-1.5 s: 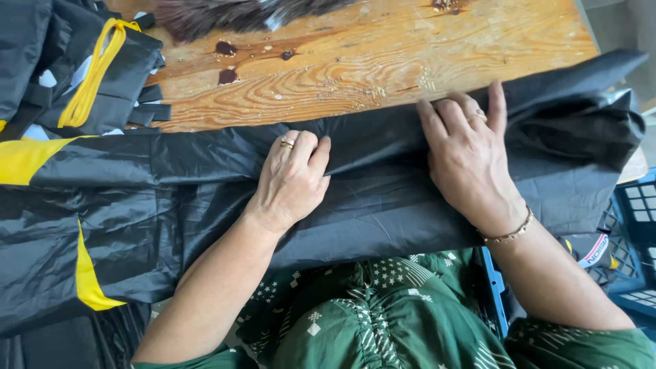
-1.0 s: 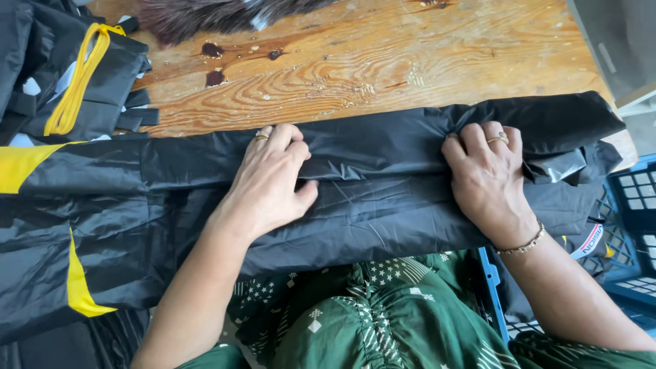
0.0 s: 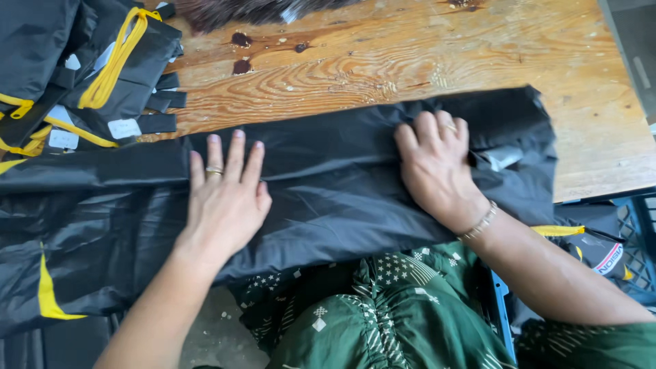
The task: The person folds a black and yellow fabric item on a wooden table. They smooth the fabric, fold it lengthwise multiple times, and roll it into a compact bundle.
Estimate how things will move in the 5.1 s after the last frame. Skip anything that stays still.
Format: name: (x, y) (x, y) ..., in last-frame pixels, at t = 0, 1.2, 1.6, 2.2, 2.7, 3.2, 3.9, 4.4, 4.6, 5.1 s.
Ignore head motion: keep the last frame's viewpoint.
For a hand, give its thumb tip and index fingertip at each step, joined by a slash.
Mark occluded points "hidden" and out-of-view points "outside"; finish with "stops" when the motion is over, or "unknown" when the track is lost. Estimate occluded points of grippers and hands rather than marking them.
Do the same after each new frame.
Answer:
black and yellow fabric garment: (251, 205) (221, 202) (220, 202) (221, 203) (220, 202) (213, 202) (220, 203) (243, 199) (289, 192) (313, 180)
left hand: (262, 189)/(258, 146) (326, 149)/(318, 101) (324, 150)/(317, 104) (326, 162)/(343, 128) (325, 167)/(339, 132) (329, 167)/(345, 134) (332, 169)/(344, 133) (297, 175)/(283, 125) (289, 186)/(266, 135) (313, 170)/(308, 127)
right hand: (407, 155)/(405, 138) (326, 158)/(351, 91) (408, 117)/(440, 69) (406, 140)/(430, 150) (314, 176)/(340, 112) (370, 131)/(423, 75) (310, 188)/(321, 124) (366, 159)/(389, 105) (406, 146)/(432, 95) (371, 167)/(378, 115)

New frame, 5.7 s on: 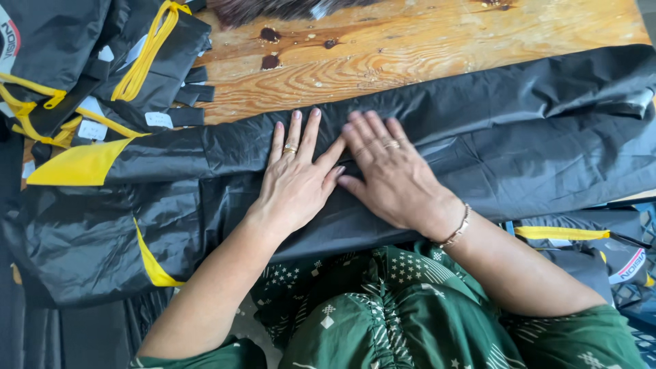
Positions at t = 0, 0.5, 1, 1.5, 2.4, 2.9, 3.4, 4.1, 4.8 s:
black and yellow fabric garment: (338, 179) (337, 179) (337, 179) (337, 168) (321, 152) (326, 159) (333, 160) stops
left hand: (338, 171)/(346, 135) (341, 169)/(348, 135) (340, 170)/(348, 135) (348, 164)/(338, 158) (235, 182)/(234, 183) (312, 138)/(282, 128) (306, 126)/(282, 130) (301, 114)/(287, 121) (298, 116)/(288, 122)
right hand: (338, 180)/(346, 127) (453, 139)/(512, 79) (430, 248)/(387, 187) (410, 175)/(406, 171) (401, 137)/(403, 108) (395, 129)/(423, 122) (406, 96)/(430, 101) (377, 94)/(396, 108) (380, 96)/(398, 107)

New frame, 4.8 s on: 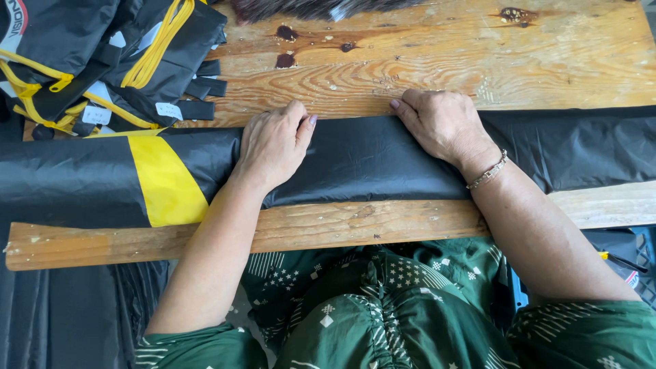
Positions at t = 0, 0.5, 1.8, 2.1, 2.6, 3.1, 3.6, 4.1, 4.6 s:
black and yellow fabric garment: (346, 160) (336, 162) (367, 134) (361, 137) (381, 141) (387, 139) (411, 133) (436, 129) (438, 131)
left hand: (313, 118)/(301, 123) (382, 132)/(362, 117) (358, 107)/(342, 106) (357, 104)/(338, 103) (360, 113)/(342, 105) (329, 119)/(304, 119) (307, 136)/(281, 130) (325, 115)/(323, 99) (325, 101)/(318, 103)
right hand: (397, 104)/(413, 115) (394, 108)/(410, 115) (349, 145)/(364, 82) (376, 115)/(400, 58) (340, 137)/(347, 86) (380, 101)/(390, 106) (391, 84)/(409, 110) (410, 89)/(429, 104) (380, 104)/(403, 108)

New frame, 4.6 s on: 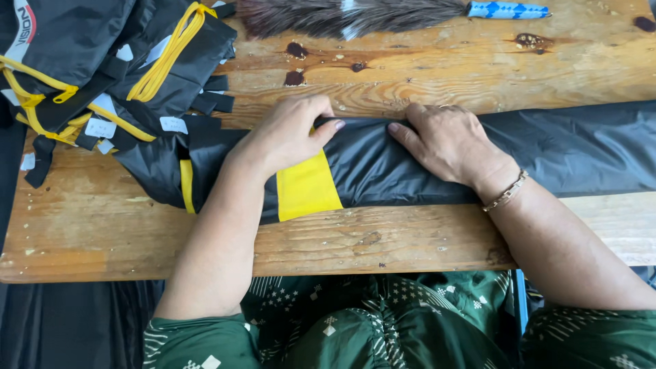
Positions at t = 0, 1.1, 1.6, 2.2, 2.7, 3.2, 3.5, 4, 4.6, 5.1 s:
black and yellow fabric garment: (451, 159) (461, 158) (458, 151) (464, 150) (469, 141) (474, 145) (475, 145) (479, 149) (485, 142) (487, 142)
left hand: (336, 123)/(328, 125) (380, 134)/(359, 129) (371, 130)/(351, 122) (367, 140)/(348, 126) (345, 132)/(328, 120) (340, 128)/(306, 144) (338, 142)/(300, 151) (329, 151)/(294, 158) (245, 155)/(237, 146) (244, 201)/(241, 149)
right hand: (392, 127)/(414, 131) (399, 117)/(430, 130) (368, 150)/(396, 77) (419, 97)/(472, 36) (382, 129)/(395, 111) (384, 130)/(399, 118) (380, 137)/(406, 127) (388, 118)/(415, 145) (400, 113)/(423, 132) (399, 110)/(426, 136)

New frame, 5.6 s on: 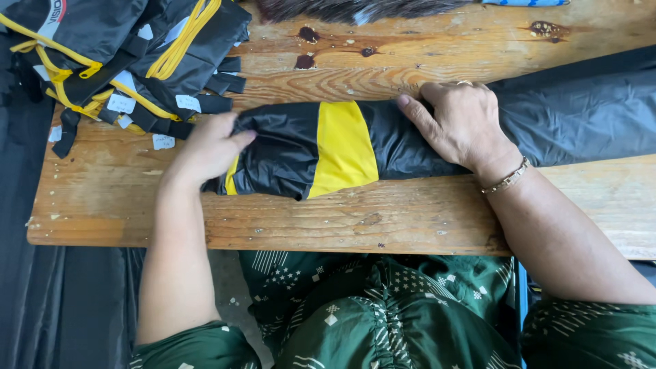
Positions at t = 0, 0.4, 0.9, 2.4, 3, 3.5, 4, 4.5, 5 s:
black and yellow fabric garment: (488, 127) (492, 127) (497, 130) (390, 171) (364, 177) (318, 179) (304, 177) (278, 177) (267, 179)
left hand: (251, 128)/(255, 131) (266, 120)/(247, 108) (410, 128)/(393, 86) (353, 154)/(326, 152) (346, 146)/(339, 134) (398, 128)/(385, 131) (405, 129)/(394, 127) (415, 174)/(404, 127) (415, 184)/(398, 151)
right hand: (402, 98)/(429, 114) (408, 120)/(436, 105) (400, 111)/(428, 101) (406, 129)/(437, 119) (424, 150)/(456, 114) (402, 157)/(421, 140) (434, 170)/(453, 146) (442, 166)/(461, 126) (444, 121)/(470, 136)

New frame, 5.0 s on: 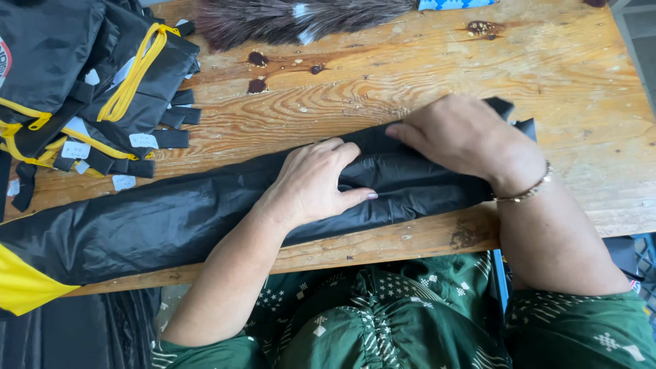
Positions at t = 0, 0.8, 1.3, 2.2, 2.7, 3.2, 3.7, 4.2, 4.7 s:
black and yellow fabric garment: (223, 209) (214, 213) (207, 209) (207, 207) (209, 206) (208, 208) (204, 209) (207, 205) (207, 199)
left hand: (372, 195)/(352, 164) (371, 190)/(357, 168) (344, 139)/(336, 130) (333, 129)/(312, 128) (339, 145)/(320, 125) (338, 153)/(315, 118) (365, 205)/(341, 195) (356, 154)/(334, 138) (357, 153)/(317, 145)
right hand: (388, 131)/(419, 141) (418, 138)/(418, 119) (415, 134)/(414, 115) (432, 165)/(427, 175) (441, 129)/(450, 80) (427, 137)/(420, 107) (423, 137)/(420, 107) (439, 129)/(418, 118) (440, 62)/(477, 90)

